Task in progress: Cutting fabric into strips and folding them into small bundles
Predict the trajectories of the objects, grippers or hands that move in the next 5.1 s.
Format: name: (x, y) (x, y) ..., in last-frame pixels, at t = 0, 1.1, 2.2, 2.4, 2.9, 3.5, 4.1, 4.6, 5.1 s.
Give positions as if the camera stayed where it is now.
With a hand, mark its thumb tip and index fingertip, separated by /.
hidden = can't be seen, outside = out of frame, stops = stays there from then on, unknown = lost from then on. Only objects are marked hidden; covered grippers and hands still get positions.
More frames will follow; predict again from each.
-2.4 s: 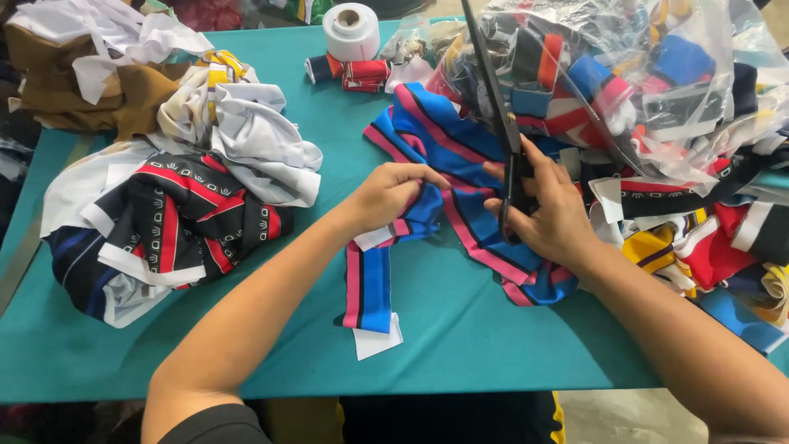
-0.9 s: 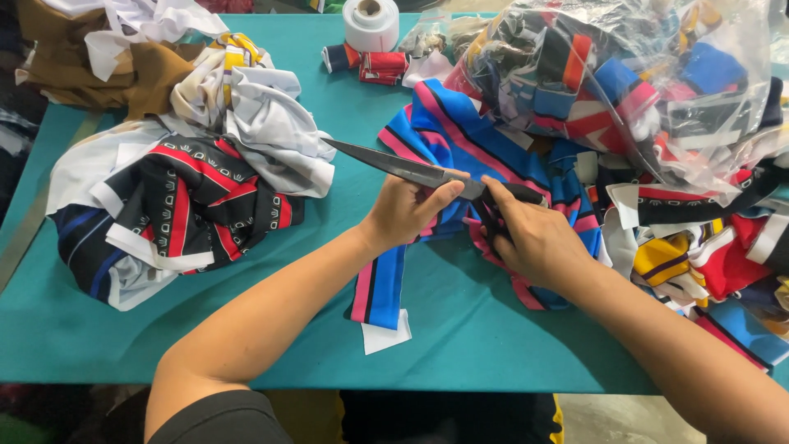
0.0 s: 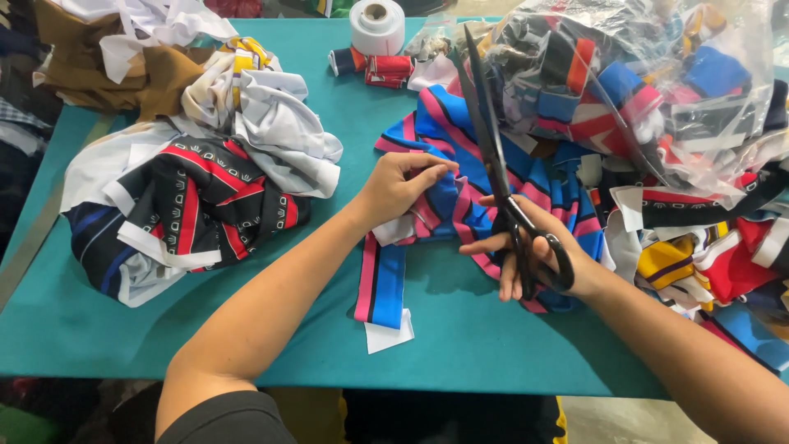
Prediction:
large black scissors: (501, 191) (478, 204) (483, 210) (499, 196) (516, 169) (492, 187) (491, 193) (493, 193) (494, 205)
left hand: (442, 168)/(459, 161) (416, 156)/(437, 140) (426, 152)/(438, 144) (433, 174)/(445, 164) (437, 192)/(462, 154) (448, 171)/(459, 165) (404, 152)/(407, 118) (399, 140)/(408, 133) (381, 121)/(390, 114)
right hand: (548, 241)/(483, 196) (517, 268)/(463, 223) (517, 249)/(471, 218) (516, 234)/(483, 201) (513, 237)/(498, 186) (552, 220)/(482, 202) (580, 198)/(489, 206) (579, 198)/(491, 218) (579, 207)/(497, 232)

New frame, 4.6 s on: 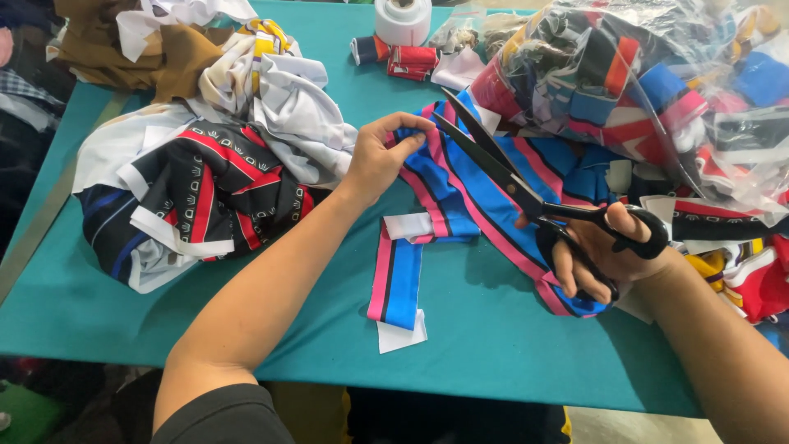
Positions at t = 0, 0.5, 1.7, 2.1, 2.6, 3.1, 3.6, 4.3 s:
large black scissors: (523, 197) (521, 209) (487, 229) stops
blue and pink striped fabric: (496, 197) (499, 198) (509, 188) stops
left hand: (423, 136)/(434, 129) (406, 116)/(416, 108) (434, 145)/(424, 98) (435, 144)/(426, 100) (451, 160)/(428, 92) (459, 173)/(424, 94) (464, 180)/(428, 96) (465, 182)/(426, 98)
right hand: (617, 208)/(517, 223) (617, 217)/(522, 238) (552, 273)/(485, 237) (556, 278)/(479, 237) (545, 292)/(477, 240) (534, 296)/(473, 243) (524, 295)/(473, 251) (524, 293)/(474, 261)

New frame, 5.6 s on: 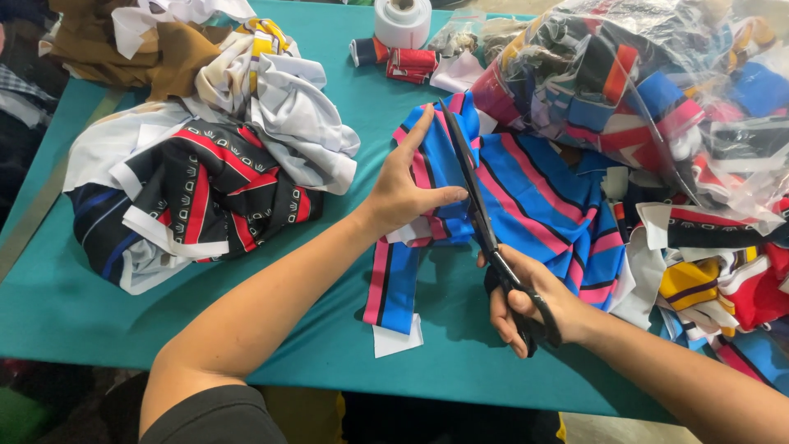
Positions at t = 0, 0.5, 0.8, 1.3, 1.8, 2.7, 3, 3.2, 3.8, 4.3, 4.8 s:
left hand: (465, 193)/(427, 102) (455, 159)/(434, 103) (435, 143)/(423, 86) (439, 159)/(418, 92) (454, 172)/(422, 95) (455, 176)/(419, 99) (458, 180)/(422, 98) (460, 180)/(423, 99) (463, 187)/(428, 101) (417, 134)/(424, 107) (408, 128)/(417, 121)
right hand: (512, 301)/(469, 264) (499, 300)/(467, 258) (502, 304)/(471, 268) (521, 293)/(471, 253) (518, 297)/(470, 253) (519, 299)/(469, 255) (510, 301)/(471, 255) (505, 302)/(470, 258) (501, 302)/(471, 253) (509, 289)/(472, 253) (501, 313)/(489, 233)

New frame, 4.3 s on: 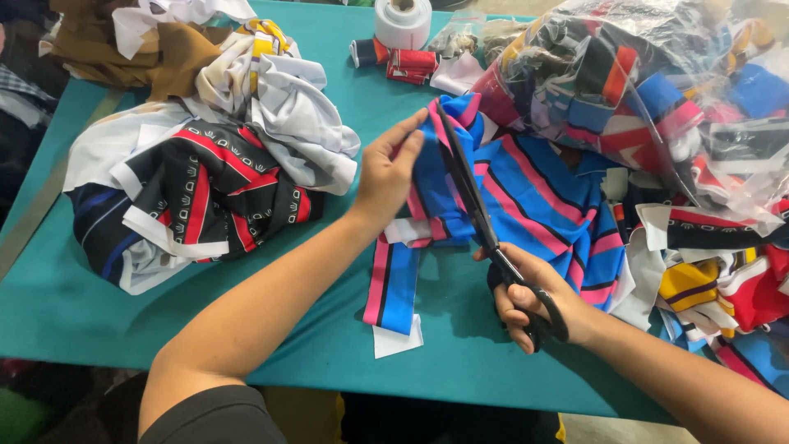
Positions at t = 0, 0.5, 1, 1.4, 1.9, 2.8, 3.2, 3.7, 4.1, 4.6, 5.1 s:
large black scissors: (483, 228) (490, 232) (516, 158) (520, 170) (571, 153) (546, 158) (527, 159) (561, 148) (543, 178) (507, 225) (522, 225)
blue and pink striped fabric: (508, 192) (503, 194) (484, 202) (490, 207) (501, 207) (497, 196) (496, 190) (501, 192) stops
left hand: (418, 135)/(424, 109) (409, 129)/(418, 122) (424, 148)/(440, 128) (409, 137)/(429, 129) (422, 169)/(444, 104) (437, 169)/(460, 145) (424, 167)/(455, 119) (449, 175)/(468, 153) (439, 155)/(465, 146) (425, 141)/(421, 103) (420, 142)/(413, 102)
right hand: (510, 291)/(472, 254) (501, 314)/(490, 234) (506, 241)/(534, 169) (508, 224)/(541, 180) (533, 203)/(576, 166) (512, 216)/(550, 171) (516, 217)/(544, 174) (526, 204)/(568, 162) (541, 244)/(527, 187) (592, 266)/(510, 227) (613, 253)/(539, 228)

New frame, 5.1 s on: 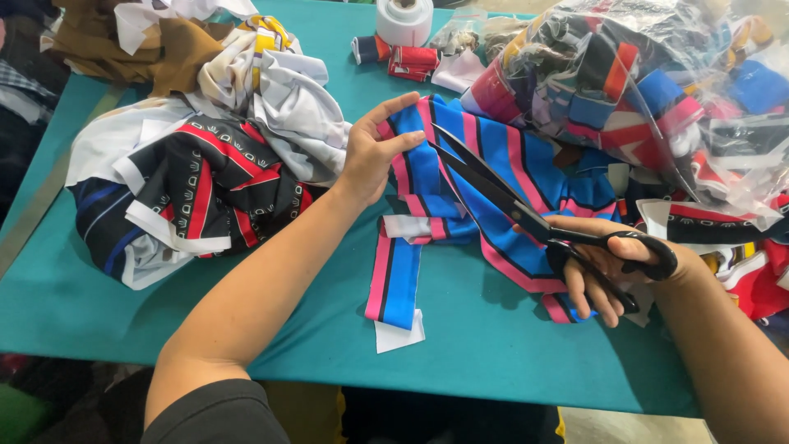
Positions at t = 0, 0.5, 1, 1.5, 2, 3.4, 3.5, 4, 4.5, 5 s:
large black scissors: (526, 217) (508, 221) (489, 223) stops
left hand: (424, 136)/(418, 95) (434, 145)/(421, 93) (454, 159)/(427, 90) (459, 163)/(431, 91) (459, 166)/(431, 90) (467, 184)/(432, 96) (467, 184)/(431, 96) (442, 136)/(436, 95) (452, 158)/(429, 86) (457, 165)/(429, 88)
right hand: (616, 244)/(543, 220) (583, 260)/(516, 224) (530, 285)/(485, 238) (510, 284)/(484, 246) (494, 291)/(479, 249) (502, 290)/(482, 247) (500, 290)/(481, 249) (494, 291)/(480, 249) (507, 296)/(482, 249) (497, 290)/(482, 248)

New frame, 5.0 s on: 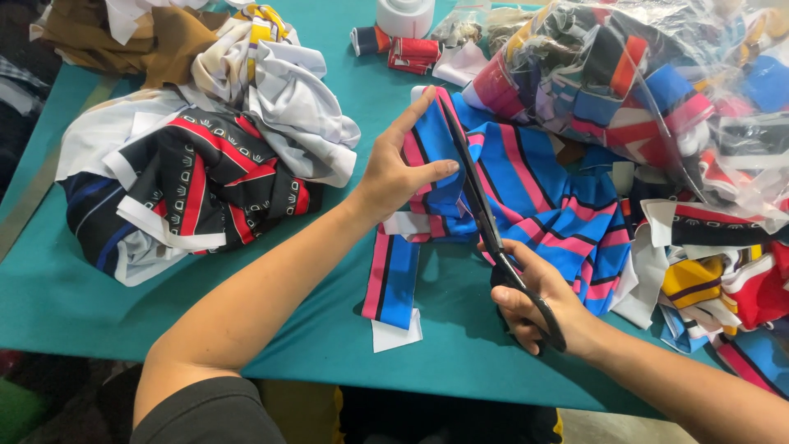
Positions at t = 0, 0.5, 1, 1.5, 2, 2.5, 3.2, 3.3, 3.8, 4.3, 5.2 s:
left hand: (456, 163)/(428, 83) (451, 157)/(427, 81) (454, 165)/(428, 82) (454, 160)/(436, 86) (452, 150)/(433, 86) (456, 160)/(430, 81) (455, 161)/(431, 85) (456, 163)/(432, 84) (460, 173)/(428, 87) (463, 182)/(430, 90) (427, 110)/(429, 127)
right hand: (494, 292)/(480, 248) (501, 299)/(480, 249) (491, 295)/(479, 248) (501, 296)/(481, 250) (491, 297)/(480, 250) (501, 301)/(480, 248) (500, 296)/(480, 248) (496, 292)/(480, 249) (495, 292)/(481, 248) (491, 294)/(481, 248) (510, 305)/(474, 246)

